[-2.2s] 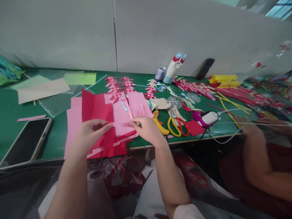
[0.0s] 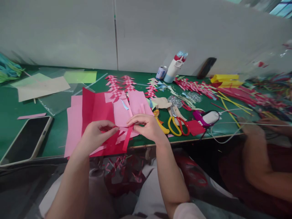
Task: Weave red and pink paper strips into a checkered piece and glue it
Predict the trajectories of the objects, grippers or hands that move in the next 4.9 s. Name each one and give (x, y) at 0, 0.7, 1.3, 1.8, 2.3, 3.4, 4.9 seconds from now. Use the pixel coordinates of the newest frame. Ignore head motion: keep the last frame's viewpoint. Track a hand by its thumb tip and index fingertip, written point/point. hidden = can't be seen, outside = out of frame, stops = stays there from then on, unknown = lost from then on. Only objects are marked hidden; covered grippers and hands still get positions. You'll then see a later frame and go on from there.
folded pink paper strip: (122, 129) (125, 125) (124, 125) (127, 125) (128, 119) (128, 120) (122, 124)
folded red paper strip: (128, 138) (127, 137) (133, 134) (130, 134) (127, 129) (127, 128) (125, 136)
folded red paper strip: (112, 142) (116, 139) (115, 137) (118, 137) (121, 133) (122, 133) (118, 136)
left hand: (119, 128)/(116, 130) (124, 124)/(122, 126) (122, 121)/(119, 123) (124, 123)/(121, 125) (123, 121)/(121, 121) (122, 122)/(121, 120) (116, 129)/(115, 129)
right hand: (135, 126)/(127, 126) (132, 129)/(122, 122) (134, 136)/(127, 118) (130, 122)/(129, 122) (129, 117)/(129, 119) (128, 119)/(128, 115) (125, 122)/(126, 124)

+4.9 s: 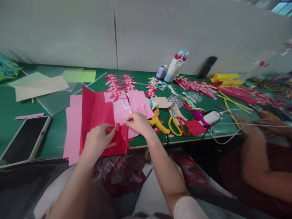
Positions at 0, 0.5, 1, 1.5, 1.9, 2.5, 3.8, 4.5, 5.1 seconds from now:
folded pink paper strip: (122, 124) (125, 126) (125, 128) (126, 127) (125, 128) (128, 125) (130, 127) stops
left hand: (116, 129)/(115, 130) (117, 132)/(122, 127) (117, 134)/(121, 128) (117, 134)/(121, 128) (118, 133)/(121, 128) (118, 134)/(121, 129) (118, 137)/(127, 130) (119, 137)/(124, 130) (119, 135)/(124, 131)
right hand: (124, 122)/(126, 124) (126, 126)/(127, 126) (124, 130)/(126, 127) (128, 129)/(126, 126) (127, 130)/(127, 128) (129, 153)/(126, 140) (130, 147)/(126, 147) (129, 149)/(125, 146) (128, 144)/(125, 143)

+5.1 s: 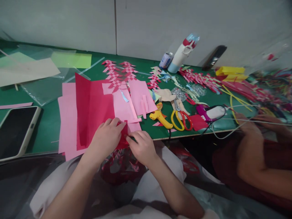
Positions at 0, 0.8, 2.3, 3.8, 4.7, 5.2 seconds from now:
folded pink paper strip: (131, 121) (131, 120) (125, 113) stops
folded red paper strip: (125, 134) (125, 134) (126, 128) (125, 125) stops
folded red paper strip: hidden (122, 138) (123, 132) stops
folded pink paper strip: (145, 102) (145, 102) (145, 101) (137, 156) (133, 152) (140, 152)
left hand: (119, 129)/(125, 124) (119, 129)/(125, 122) (117, 119)/(120, 116) (128, 150)/(127, 151) (135, 153)/(135, 149) (135, 153)/(134, 156)
right hand: (130, 139)/(126, 138) (145, 120)/(145, 122) (146, 105)/(147, 105) (130, 147)/(132, 140) (138, 149)/(139, 148) (142, 153)/(141, 151)

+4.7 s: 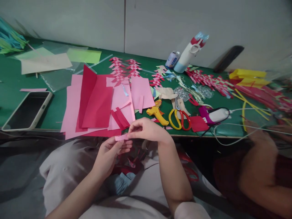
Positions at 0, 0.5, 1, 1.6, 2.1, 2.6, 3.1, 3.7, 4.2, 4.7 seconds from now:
folded pink paper strip: (122, 137) (129, 139) (130, 133) (131, 132) (130, 133) (129, 132) (125, 128) (124, 126) stops
left hand: (124, 139)/(126, 138) (125, 140)/(124, 144) (118, 131)/(117, 127) (121, 130)/(121, 128) (118, 127)/(119, 128) (118, 125)/(116, 127) (118, 126)/(118, 127) (122, 132)/(120, 128) (123, 130)/(119, 127) (122, 129)/(119, 127)
right hand: (127, 137)/(129, 136) (131, 140)/(131, 140) (135, 133)/(136, 134) (136, 132)/(137, 133) (136, 132)/(135, 133) (135, 131)/(135, 133) (131, 127)/(132, 131) (129, 124)/(130, 128) (127, 124)/(128, 128) (127, 124)/(128, 128)

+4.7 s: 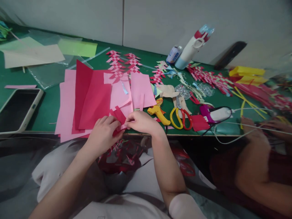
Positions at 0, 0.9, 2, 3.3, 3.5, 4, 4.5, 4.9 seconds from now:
folded pink paper strip: (125, 126) (121, 123) (120, 123) (124, 122) (124, 121) (128, 115) (126, 119) (126, 119)
right hand: (127, 124)/(128, 129) (125, 121)/(124, 121) (123, 120)/(124, 121) (126, 117)/(126, 118) (126, 116)/(124, 116) (131, 113)/(127, 109) (124, 120)/(123, 121) (123, 113)/(123, 114)

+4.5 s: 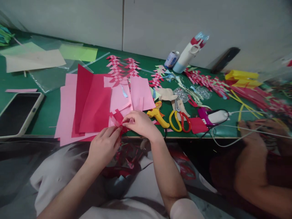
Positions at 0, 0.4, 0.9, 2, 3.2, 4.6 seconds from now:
folded pink paper strip: (126, 122) (126, 123) (129, 122) (130, 123) (128, 116) (127, 118)
left hand: (119, 135)/(121, 128) (120, 135)/(121, 130) (120, 131)/(121, 122) (119, 128)/(119, 121) (122, 129)/(120, 128) (118, 127)/(119, 125)
right hand: (124, 123)/(123, 124) (123, 116)/(123, 117) (131, 110)/(126, 106) (133, 124)/(131, 121) (126, 117)/(128, 113) (124, 136)/(123, 127)

